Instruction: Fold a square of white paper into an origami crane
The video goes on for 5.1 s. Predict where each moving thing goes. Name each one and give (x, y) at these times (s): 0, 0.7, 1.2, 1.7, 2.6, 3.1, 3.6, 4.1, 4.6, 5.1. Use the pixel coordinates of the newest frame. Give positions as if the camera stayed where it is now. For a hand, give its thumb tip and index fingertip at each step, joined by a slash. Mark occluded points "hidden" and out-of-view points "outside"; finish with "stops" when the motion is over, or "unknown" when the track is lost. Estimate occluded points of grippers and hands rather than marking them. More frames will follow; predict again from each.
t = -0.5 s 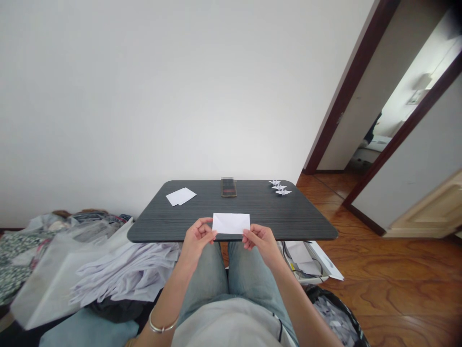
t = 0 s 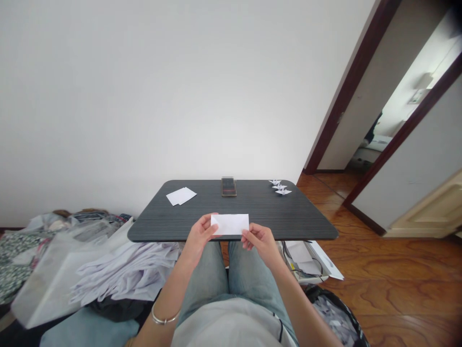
creased white paper square: (230, 225) (232, 230) (231, 230) (231, 231) (230, 226) (234, 236) (237, 231) stops
left hand: (218, 223)/(218, 215) (230, 229)/(225, 218) (225, 228)/(220, 218) (224, 227)/(220, 218) (218, 223)/(221, 218) (223, 228)/(222, 232) (217, 229)/(216, 213) (220, 240)/(228, 236) (220, 237)/(226, 236) (226, 241)/(226, 241)
right hand: (242, 230)/(246, 239) (242, 227)/(240, 231) (247, 225)/(243, 235) (244, 231)/(246, 235) (244, 228)/(246, 230) (244, 230)/(249, 238) (244, 229)/(248, 236) (244, 229)/(246, 237) (246, 238)/(241, 230) (242, 241)/(243, 241)

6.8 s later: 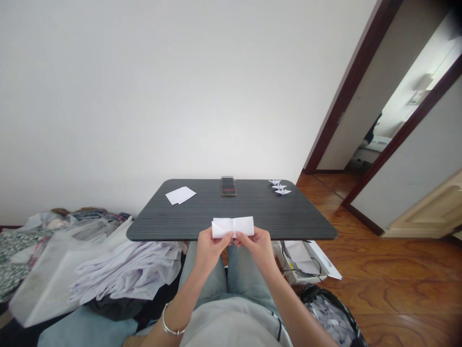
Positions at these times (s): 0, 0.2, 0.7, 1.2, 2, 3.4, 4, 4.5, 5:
left hand: (232, 233)/(232, 231) (232, 233)/(231, 231) (232, 232)/(230, 228) (234, 235)/(230, 226) (233, 233)/(230, 225) (229, 230)/(221, 214) (230, 230)/(222, 214) (228, 229)/(219, 216) (230, 229)/(218, 210)
right hand: (236, 232)/(236, 235) (235, 232)/(236, 234) (236, 232)/(236, 231) (235, 233)/(236, 231) (234, 235)/(235, 228) (242, 228)/(249, 223) (241, 228)/(241, 230) (244, 226)/(244, 232) (245, 226)/(247, 233)

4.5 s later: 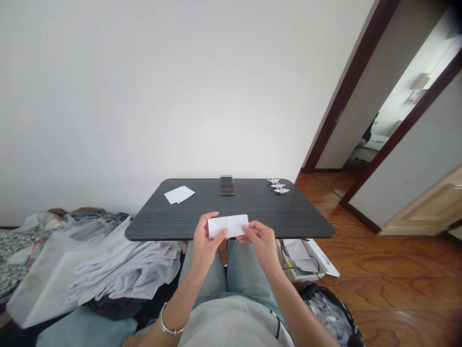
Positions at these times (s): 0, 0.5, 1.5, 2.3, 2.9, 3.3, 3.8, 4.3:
left hand: (227, 228)/(218, 215) (229, 228)/(217, 209) (234, 234)/(219, 211) (222, 232)/(209, 210) (212, 227)/(206, 212) (231, 234)/(224, 218) stops
right hand: (243, 225)/(243, 231) (244, 225)/(246, 232) (243, 224)/(245, 232) (245, 223)/(247, 230) (246, 223)/(249, 229) (242, 227)/(244, 230) (234, 238)/(236, 224) (237, 237)/(242, 226)

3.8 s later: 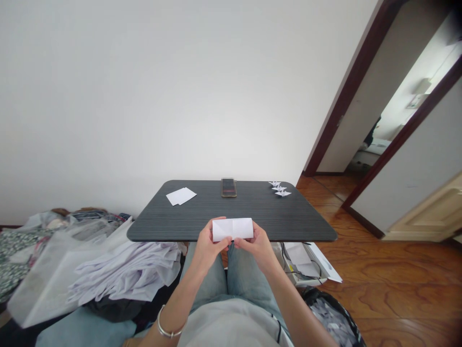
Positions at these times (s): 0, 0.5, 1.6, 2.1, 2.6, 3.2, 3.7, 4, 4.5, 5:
left hand: (233, 237)/(226, 220) (232, 237)/(223, 219) (227, 235)/(219, 218) (231, 236)/(224, 219) (230, 237)/(220, 217) (218, 232)/(211, 215) (228, 233)/(222, 220) (229, 234)/(223, 219) (230, 235)/(223, 218) (228, 232)/(220, 215)
right hand: (235, 240)/(237, 226) (238, 239)/(243, 228) (247, 236)/(252, 228) (237, 234)/(238, 240) (238, 233)/(239, 241) (241, 230)/(243, 239) (238, 233)/(240, 241) (234, 239)/(235, 240) (233, 239)/(234, 241) (243, 234)/(246, 238)

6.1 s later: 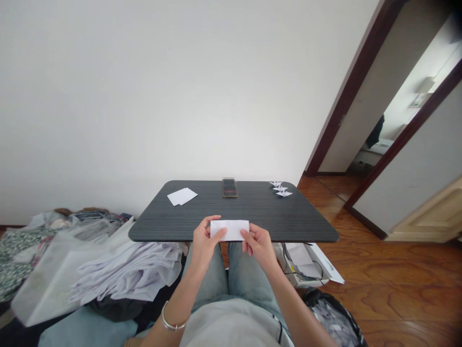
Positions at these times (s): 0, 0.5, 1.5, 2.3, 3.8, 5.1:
left hand: (228, 229)/(220, 218) (230, 232)/(222, 217) (219, 235)/(209, 213) (230, 229)/(221, 215) (234, 238)/(219, 211) (230, 232)/(219, 210)
right hand: (241, 229)/(240, 236) (243, 228)/(242, 235) (245, 227)/(244, 236) (232, 240)/(235, 247) (240, 233)/(241, 244) (239, 232)/(239, 238)

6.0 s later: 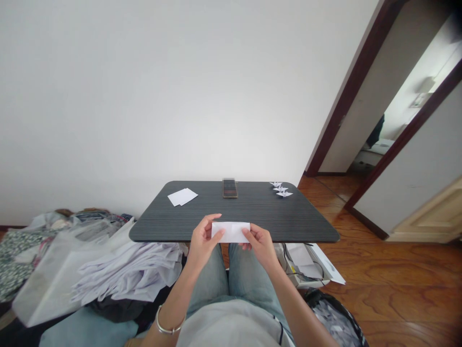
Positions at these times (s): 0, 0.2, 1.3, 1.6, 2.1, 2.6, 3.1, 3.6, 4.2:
left hand: (225, 229)/(222, 218) (221, 227)/(226, 230) (221, 231)/(224, 220) (216, 225)/(213, 213) (214, 228)/(215, 226) (218, 230)/(218, 230) (230, 240)/(228, 232) (231, 235)/(232, 235) (230, 234)/(226, 228)
right hand: (243, 228)/(239, 235) (243, 228)/(241, 236) (243, 228)/(244, 218) (243, 228)/(242, 225) (252, 223)/(244, 221) (246, 230)/(241, 228) (243, 233)/(240, 231) (241, 233)/(238, 234) (242, 231)/(240, 230)

